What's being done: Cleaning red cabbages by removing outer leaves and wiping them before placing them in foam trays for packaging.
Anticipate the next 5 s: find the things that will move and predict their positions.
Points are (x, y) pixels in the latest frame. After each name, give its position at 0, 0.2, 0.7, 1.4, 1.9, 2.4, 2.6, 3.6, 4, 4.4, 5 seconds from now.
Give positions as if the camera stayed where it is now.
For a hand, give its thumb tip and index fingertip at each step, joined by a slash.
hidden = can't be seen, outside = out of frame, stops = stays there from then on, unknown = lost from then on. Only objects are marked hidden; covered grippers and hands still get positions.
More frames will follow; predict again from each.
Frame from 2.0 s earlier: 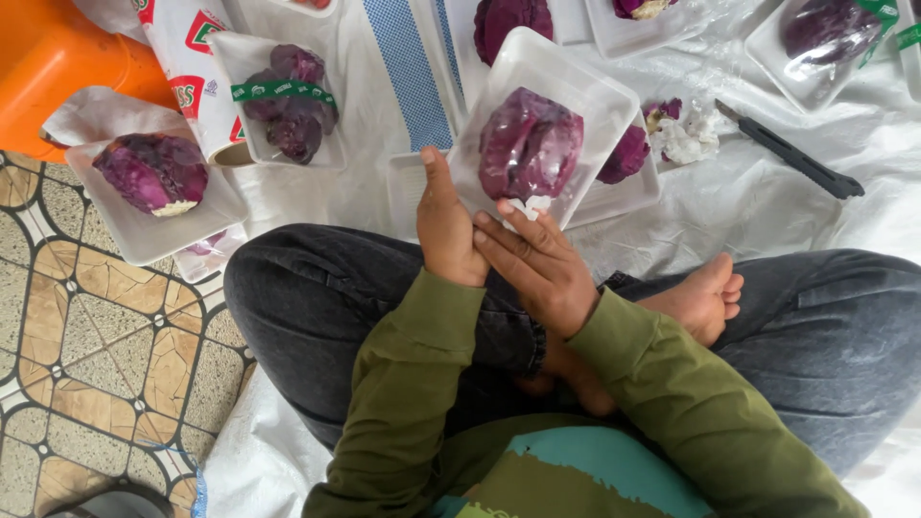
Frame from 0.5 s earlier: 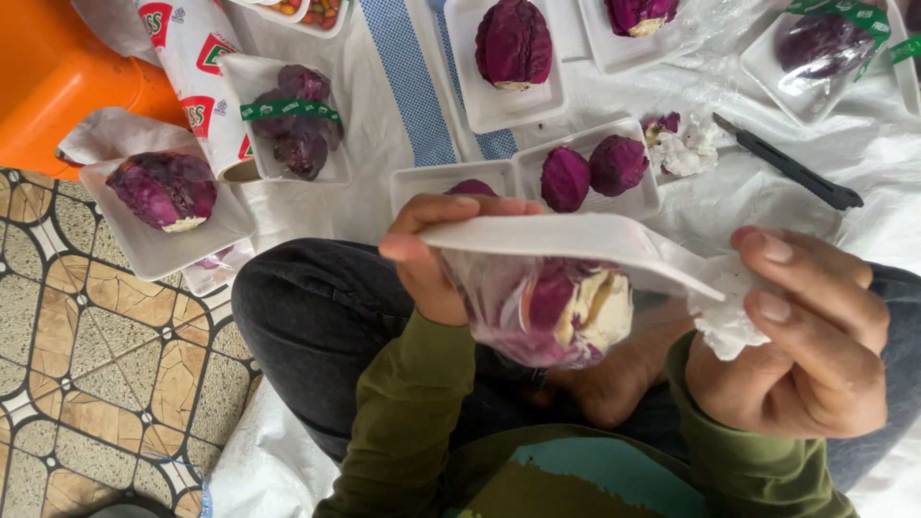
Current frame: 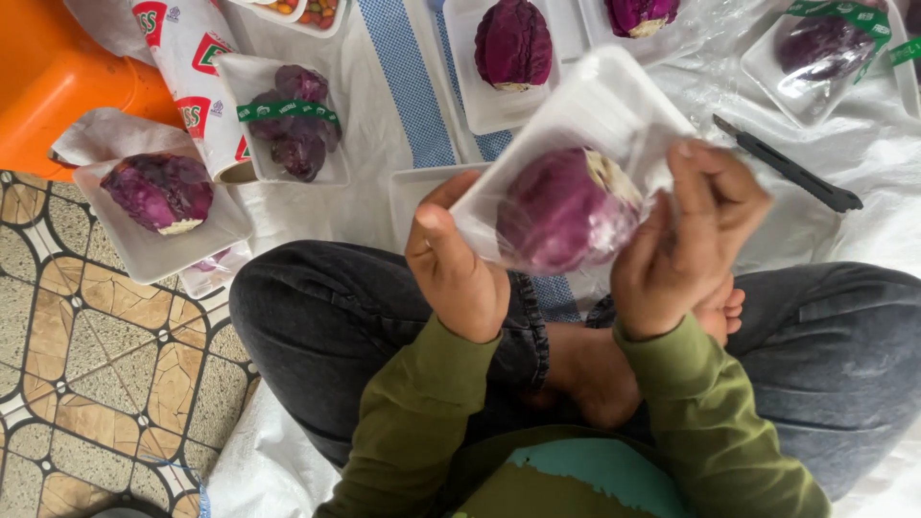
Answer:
foam tray with large red cabbage: (573, 176) (545, 150) (507, 137) (621, 198) (543, 165) (553, 187) (551, 176) (510, 166) (513, 161) (522, 164) (526, 168)
clear plastic wrap: (573, 180) (545, 150) (507, 137) (621, 198) (543, 165) (553, 187) (551, 176) (499, 166) (503, 161) (514, 164) (532, 183)
crumpled white tissue: (659, 187) (607, 222) (506, 290) hidden hidden (651, 130) (657, 151) (583, 281) (599, 255) (623, 247) (624, 246)
left hand: (421, 223)/(476, 180) (403, 195)/(452, 153) (389, 185)/(429, 154) (515, 185)/(525, 178) (541, 208)/(510, 131) (509, 181)/(502, 143) (506, 176)/(505, 148) (495, 180)/(454, 147) (498, 178)/(444, 144) (506, 177)/(445, 140) (503, 189)/(484, 136)
right hand: (665, 196)/(668, 144) (593, 216)/(605, 165) (512, 286)/(494, 278) (635, 217)/(621, 178) (546, 274)/(523, 225) (659, 153)/(644, 98) (665, 166)/(660, 108) (596, 252)/(563, 257) (552, 244)/(568, 247) (585, 228)/(591, 251) (579, 239)/(579, 219)

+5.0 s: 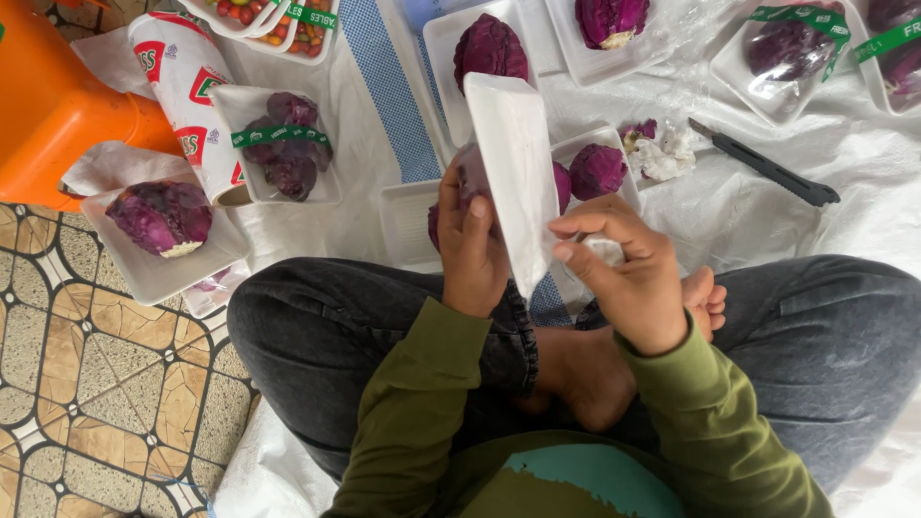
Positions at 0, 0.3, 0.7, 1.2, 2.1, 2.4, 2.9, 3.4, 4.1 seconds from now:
foam tray with large red cabbage: (507, 180) (521, 185) (521, 187) (523, 186) (521, 190) (528, 177) (539, 193) (483, 177) (508, 183)
clear plastic wrap: (512, 194) (521, 197) (524, 199) (524, 198) (521, 195) (528, 184) (539, 199) (486, 201) (515, 216)
crumpled white tissue: (602, 250) (605, 255) (608, 250) (613, 244) (616, 251) (604, 260) (627, 262) (581, 281) (593, 257)
left hand: (484, 201)/(466, 152) (502, 212)/(466, 148) (505, 212)/(464, 150) (516, 215)/(458, 150) (520, 210)/(456, 153) (518, 202)/(461, 148) (526, 215)/(487, 157) (455, 197)/(443, 152) (490, 205)/(444, 152)
right hand: (559, 245)/(558, 226) (555, 248)/(562, 242) (565, 241)/(566, 236) (577, 237)/(572, 236) (580, 243)/(578, 247) (565, 245)/(563, 257) (595, 256)/(596, 249) (545, 272)/(538, 260) (557, 249)/(562, 255)

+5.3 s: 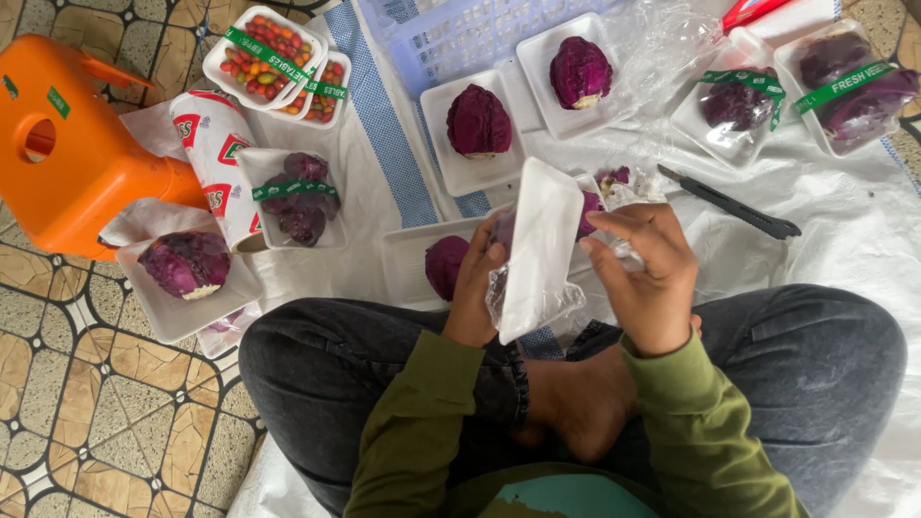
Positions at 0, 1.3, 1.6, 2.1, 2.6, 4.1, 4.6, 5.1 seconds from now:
foam tray with large red cabbage: (537, 248) (552, 272) (536, 255) (533, 245) (476, 226) (471, 236) stops
clear plastic wrap: (538, 285) (552, 296) (560, 277) (569, 236) (491, 225) (524, 246) (532, 247) (542, 243)
crumpled white tissue: (622, 250) (596, 276) (632, 263) (627, 253) (561, 287) (587, 262) (598, 259) (604, 253)
left hand: (503, 243)/(510, 206) (530, 258)/(542, 234) (504, 240)/(522, 222) (496, 231)/(516, 217) (451, 235)/(474, 218) (421, 304)/(435, 280) (426, 317)/(438, 291) (433, 321)/(443, 293)
right hand: (584, 237)/(589, 215) (566, 285)/(577, 273) (584, 254)/(598, 269) (609, 227)/(607, 232) (524, 285)/(533, 280) (555, 274)/(550, 263) (569, 269)/(564, 265) (578, 260)/(572, 260)

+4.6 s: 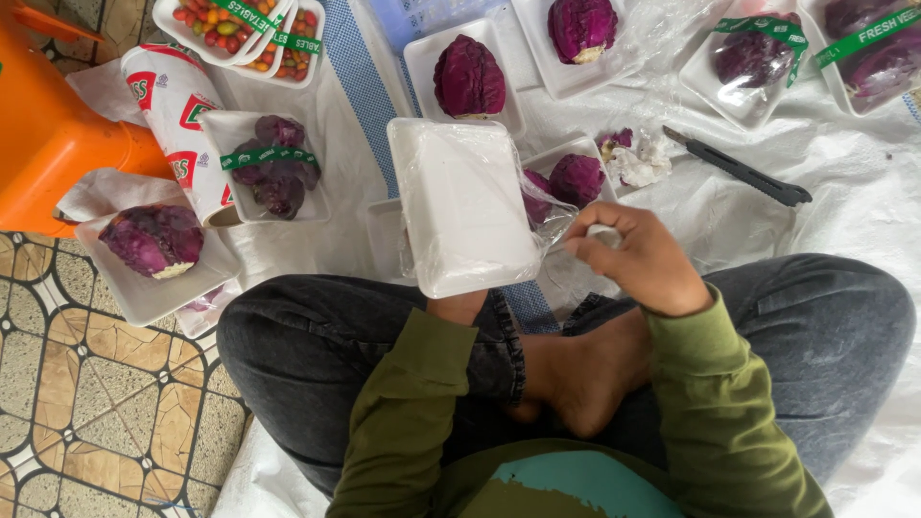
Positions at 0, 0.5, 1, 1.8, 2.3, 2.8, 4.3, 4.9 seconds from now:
foam tray with large red cabbage: (463, 206) (468, 207) (455, 212) (481, 220) (532, 252) (533, 242) (515, 283) (504, 295)
clear plastic wrap: (530, 219) (540, 214) (536, 222) (572, 228) (680, 187) (617, 169) (432, 195) (449, 223)
crumpled white tissue: (603, 235) (610, 228) (617, 235) (675, 206) (823, 193) (780, 186) hidden hidden
left hand: (415, 294)/(428, 265) (424, 298)/(434, 267) (430, 298)/(438, 268) (443, 302)/(448, 270) (488, 244)/(491, 210) (515, 232)/(515, 195) (411, 175)/(431, 173) (447, 195)/(439, 217)
right hand: (570, 245)/(565, 241) (580, 235)/(574, 235) (593, 238)/(582, 236) (639, 188)/(635, 192) (819, 155)/(826, 161) (788, 164)/(804, 115) (585, 274)/(550, 268) (561, 286)/(531, 285)

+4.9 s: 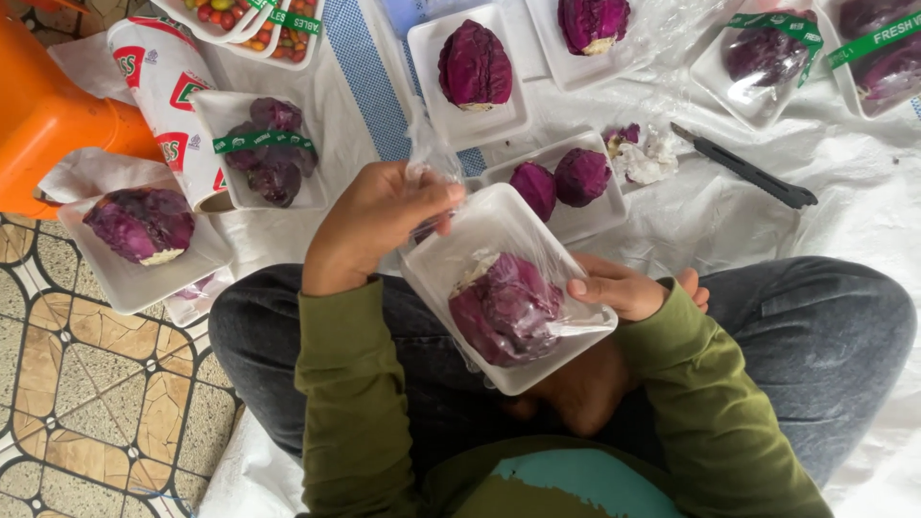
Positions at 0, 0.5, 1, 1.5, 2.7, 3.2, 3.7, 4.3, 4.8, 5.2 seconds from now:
foam tray with large red cabbage: (508, 291) (507, 285) (573, 181) (608, 178) outside outside outside (880, 138) (708, 155) (681, 154)
clear plastic wrap: (453, 216) (482, 221) (589, 281) (617, 303) outside (763, 26) (669, 30) stops
crumpled white tissue: hidden hidden hidden hidden (901, 274) outside (893, 278) (797, 275) (695, 273) (677, 262)
foam tray with one small red cabbage: (435, 229) (435, 229) (435, 229) (435, 229) (435, 229) (435, 229) (435, 229) (435, 229) (417, 274) (413, 235)
left hand: (452, 187)/(443, 209) (476, 203)/(514, 183) (572, 342)/(614, 321) (569, 351)/(609, 342) outside unknown
right hand: (567, 282)/(535, 280) (562, 276)/(531, 263) (623, 263)/(601, 226) (716, 265)/(620, 201) outside outside outside outside/(910, 108) (798, 177)/(739, 149) (759, 163)/(696, 149)

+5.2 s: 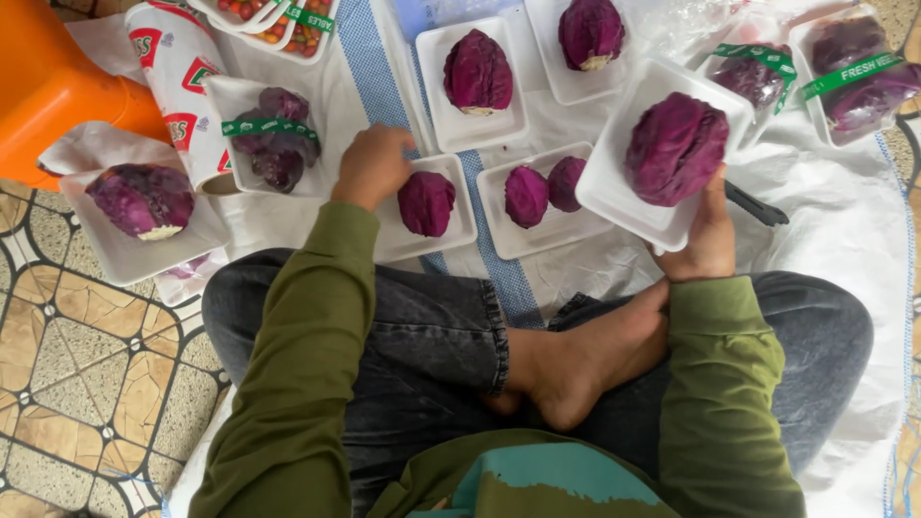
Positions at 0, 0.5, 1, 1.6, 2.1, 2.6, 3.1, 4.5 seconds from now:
foam tray with large red cabbage: (666, 151) (691, 140) (694, 138) (693, 141) (693, 137) (633, 161) (576, 183) (561, 206)
crumpled white tissue: (658, 250) (663, 239) (663, 237) (663, 240) (661, 234) hidden hidden (638, 203)
foam tray with two small red cabbages: (544, 197) (544, 197) (544, 197) (549, 203) (508, 124) (372, 85) (384, 100) (397, 103)
left hand: (408, 162)/(414, 151) (443, 133)/(443, 126) (493, 170)/(497, 167) (503, 177)/(523, 163) (445, 140)/(457, 106) (344, 129)/(335, 110) (350, 138)/(341, 123) (584, 227)/(530, 171)
right hand: (734, 161)/(680, 148) (755, 153)/(692, 150) (756, 161)/(696, 154) (757, 162)/(696, 154) (730, 169)/(697, 144) (682, 170)/(654, 161) (613, 185)/(597, 173) (628, 218)/(624, 184)

